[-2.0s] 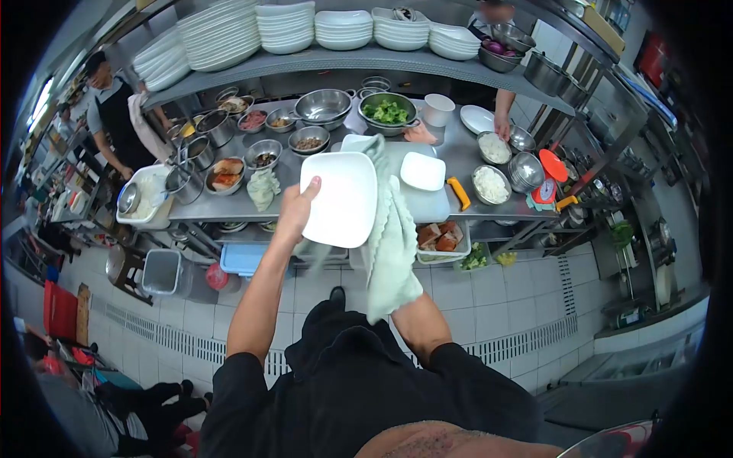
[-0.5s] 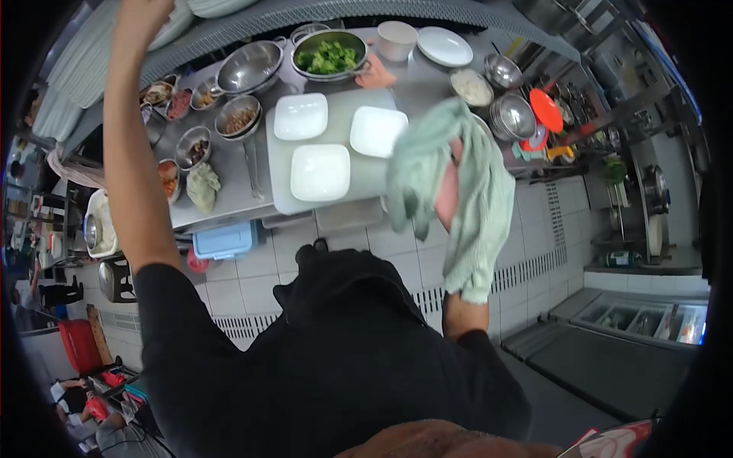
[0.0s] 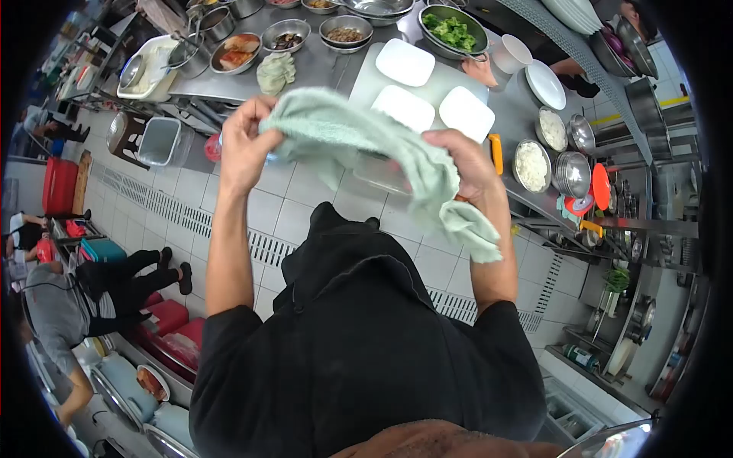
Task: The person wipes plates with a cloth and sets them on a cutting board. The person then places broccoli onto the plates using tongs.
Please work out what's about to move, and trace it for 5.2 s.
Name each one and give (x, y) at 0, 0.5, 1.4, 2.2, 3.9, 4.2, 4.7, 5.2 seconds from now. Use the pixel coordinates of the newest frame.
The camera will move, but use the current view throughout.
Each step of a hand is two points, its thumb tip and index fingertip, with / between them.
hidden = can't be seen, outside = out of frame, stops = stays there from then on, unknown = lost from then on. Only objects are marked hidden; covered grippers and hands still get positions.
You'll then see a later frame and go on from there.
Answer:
light green cloth: (372, 149) (274, 221) (181, 284) (169, 163) hidden hidden hidden hidden
white square plate: (466, 113) (466, 113) (466, 113) (466, 113) (466, 113) (466, 113) (461, 95) (461, 89)
left hand: (295, 133)/(287, 122) (263, 242)/(262, 229) (144, 302)/(147, 293) (94, 161)/(89, 152) unknown
right hand: (427, 135)/(404, 142) (328, 185)/(290, 197) (221, 260)/(218, 267) (281, 91)/(281, 67) unknown

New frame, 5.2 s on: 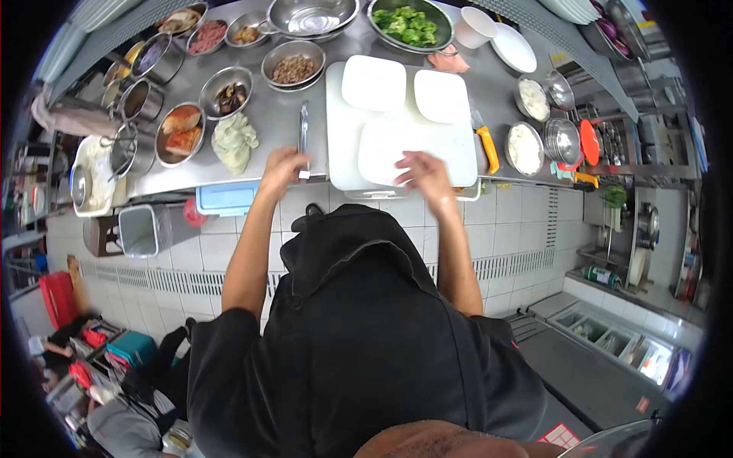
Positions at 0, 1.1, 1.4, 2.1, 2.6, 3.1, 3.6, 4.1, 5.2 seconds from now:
metal tongs: (304, 140) (436, 36) (444, 35) (416, 54) (408, 87) (433, 37) (433, 28) (425, 68) (408, 78)
broccoli floret: hidden hidden hidden (385, 45) (373, 78) stops
left hand: (312, 159)/(308, 154) (265, 154)/(244, 171) stops
right hand: (409, 156)/(403, 154) (450, 48)/(454, 43) (463, 42)/(464, 45) (435, 61)/(432, 51) (425, 96)/(422, 89) (447, 45)/(453, 45) (446, 36)/(447, 37) (445, 76)/(446, 71) (433, 85)/(431, 83)

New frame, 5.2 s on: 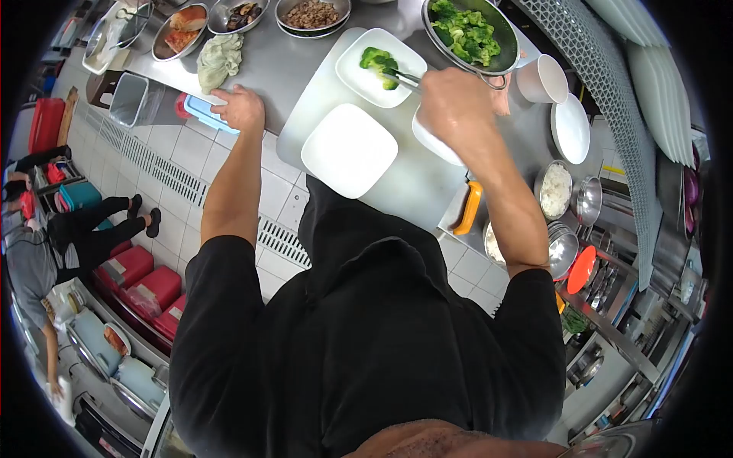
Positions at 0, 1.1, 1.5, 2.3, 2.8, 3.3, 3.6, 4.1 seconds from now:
metal tongs: (409, 79) (399, 70) (409, 58) (504, 58) (435, 77) (435, 74) (425, 69) (424, 55)
broccoli floret: (386, 71) (360, 77) stops
right hand: (430, 102)/(432, 98) (431, 77)/(430, 71) (439, 74)/(435, 62) (509, 73)/(512, 68) (452, 94)/(455, 81) (449, 94)/(454, 79) (453, 84)/(454, 74) (470, 59)/(451, 42)

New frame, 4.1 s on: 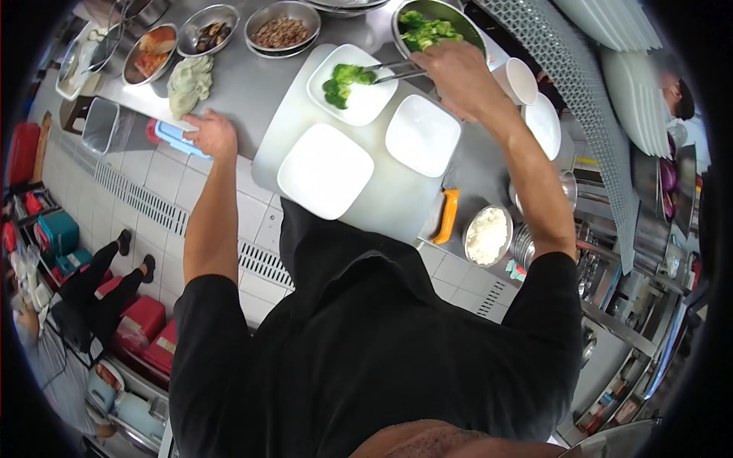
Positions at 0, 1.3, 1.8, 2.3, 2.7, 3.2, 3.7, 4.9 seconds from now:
metal tongs: (396, 71) (412, 101) (434, 90) (467, 70) (452, 76) (397, 69) (466, 76) (400, 79)
broccoli floret: hidden (366, 91) (355, 107) stops
broccoli floret: hidden hidden hidden hidden (397, 70) (373, 96) stops
right hand: (443, 72)/(423, 56) (445, 112)/(437, 95) (471, 103)/(467, 83) (491, 88)/(488, 88) (482, 87)/(472, 72) (432, 62)/(427, 58) (480, 89)/(486, 86) (420, 89)/(424, 77)

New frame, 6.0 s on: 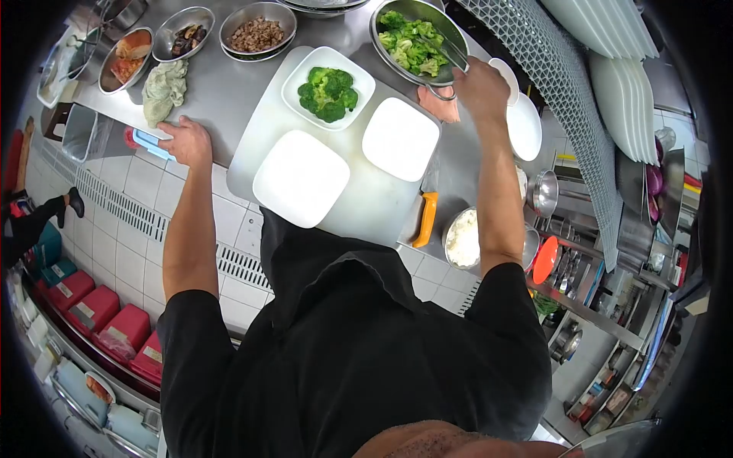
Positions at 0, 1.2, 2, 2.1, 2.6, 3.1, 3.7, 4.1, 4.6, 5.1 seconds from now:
metal tongs: (452, 55) (376, 114) (467, 67) (460, 64) (446, 66) (450, 70) (357, 82) (355, 91) (392, 80) (467, 72)
right hand: (457, 71)/(468, 67) (404, 115)/(394, 133) (472, 82)/(479, 81) (465, 78)/(472, 77) (459, 80)/(462, 91) (458, 88)/(460, 90) (386, 96)/(386, 101) (376, 105)/(380, 99) (410, 87)/(416, 81) (472, 89)/(477, 95)

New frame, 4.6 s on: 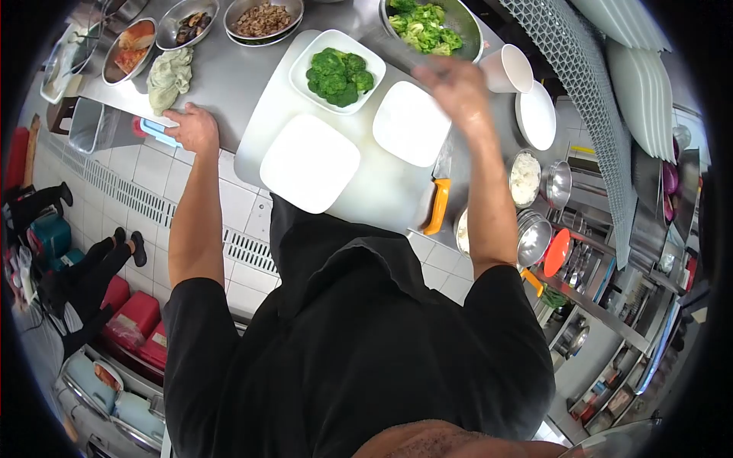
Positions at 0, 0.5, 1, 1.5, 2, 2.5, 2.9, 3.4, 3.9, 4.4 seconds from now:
metal tongs: (403, 63) (481, 56) (478, 59) (377, 110) (386, 100) (447, 38) (470, 51) (439, 151) (453, 129) (466, 107)
right hand: (421, 70)/(428, 65) (486, 74)/(491, 80) (487, 76)/(493, 78) (394, 139)/(400, 120) (395, 124)/(404, 109) (451, 63)/(460, 72) (485, 73)/(486, 80) (442, 173)/(454, 177) (477, 57)/(479, 65) (488, 134)/(490, 125)

